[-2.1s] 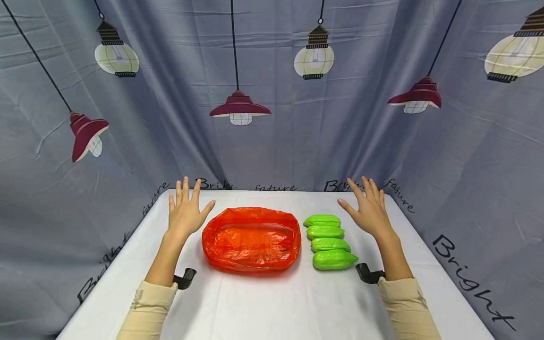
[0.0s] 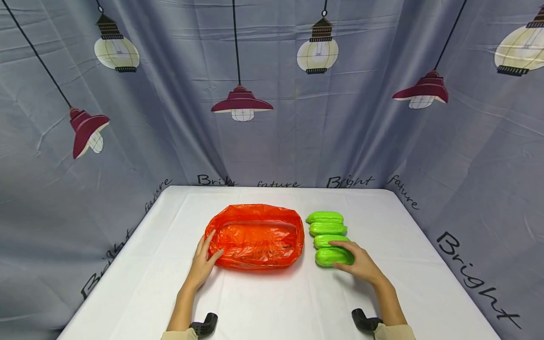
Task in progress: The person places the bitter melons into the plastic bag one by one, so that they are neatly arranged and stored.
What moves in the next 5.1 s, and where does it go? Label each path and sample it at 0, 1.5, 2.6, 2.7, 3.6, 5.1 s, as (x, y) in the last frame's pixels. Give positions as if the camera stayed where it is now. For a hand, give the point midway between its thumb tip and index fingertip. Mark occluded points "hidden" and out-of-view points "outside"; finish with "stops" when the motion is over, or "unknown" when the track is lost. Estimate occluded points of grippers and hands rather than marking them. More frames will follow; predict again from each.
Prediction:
green bitter melon: (335, 257) (335, 264) (336, 242) (333, 237) (279, 213) (232, 240)
right hand: (337, 255) (336, 263) (341, 238) (339, 234) (285, 213) (236, 239)

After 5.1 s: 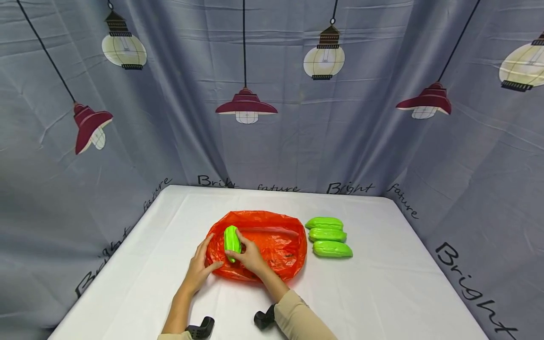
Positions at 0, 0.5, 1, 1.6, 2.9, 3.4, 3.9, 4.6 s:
right hand: (236, 241) (237, 240) (235, 244) (239, 241) (340, 227) (337, 238) (335, 243) (335, 250)

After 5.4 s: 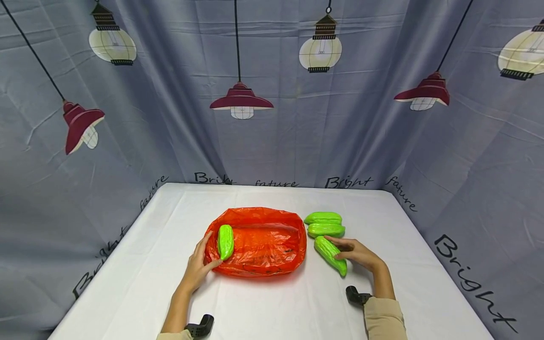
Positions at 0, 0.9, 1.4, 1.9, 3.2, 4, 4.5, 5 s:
green bitter melon: (331, 255) (325, 224) (299, 214) (274, 218) (247, 236) (242, 242) stops
right hand: (336, 248) (334, 220) (309, 209) (281, 213) (252, 228) (246, 234) stops

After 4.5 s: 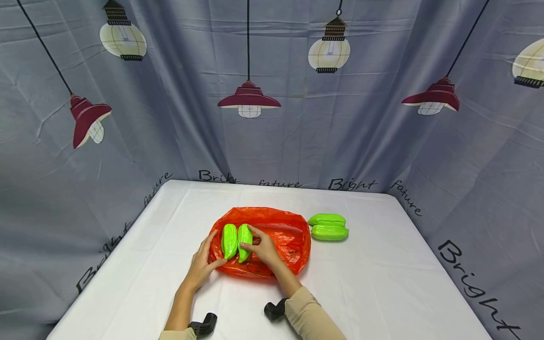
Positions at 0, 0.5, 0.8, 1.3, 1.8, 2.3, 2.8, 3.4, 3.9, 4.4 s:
right hand: (248, 236) (247, 236) (248, 236) (249, 236) (252, 233) (262, 217) (280, 208) (307, 206) (328, 210) (330, 219)

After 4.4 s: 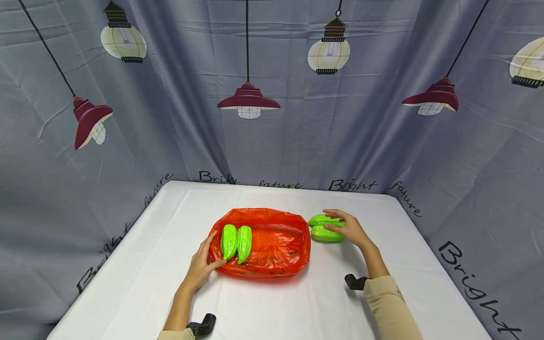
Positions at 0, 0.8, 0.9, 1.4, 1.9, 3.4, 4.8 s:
green bitter melon: (328, 233) (327, 233) (328, 233) (326, 235) (326, 238) (327, 238) (311, 218)
right hand: (330, 219) (328, 231) (328, 232) (329, 237) (333, 238) (331, 239) (316, 217)

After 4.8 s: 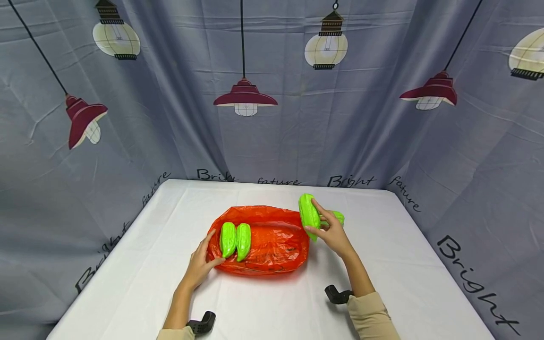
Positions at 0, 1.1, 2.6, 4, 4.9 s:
green bitter melon: (309, 215) (272, 225) (258, 241) stops
right hand: (315, 214) (275, 224) (261, 238) (262, 238) (285, 208)

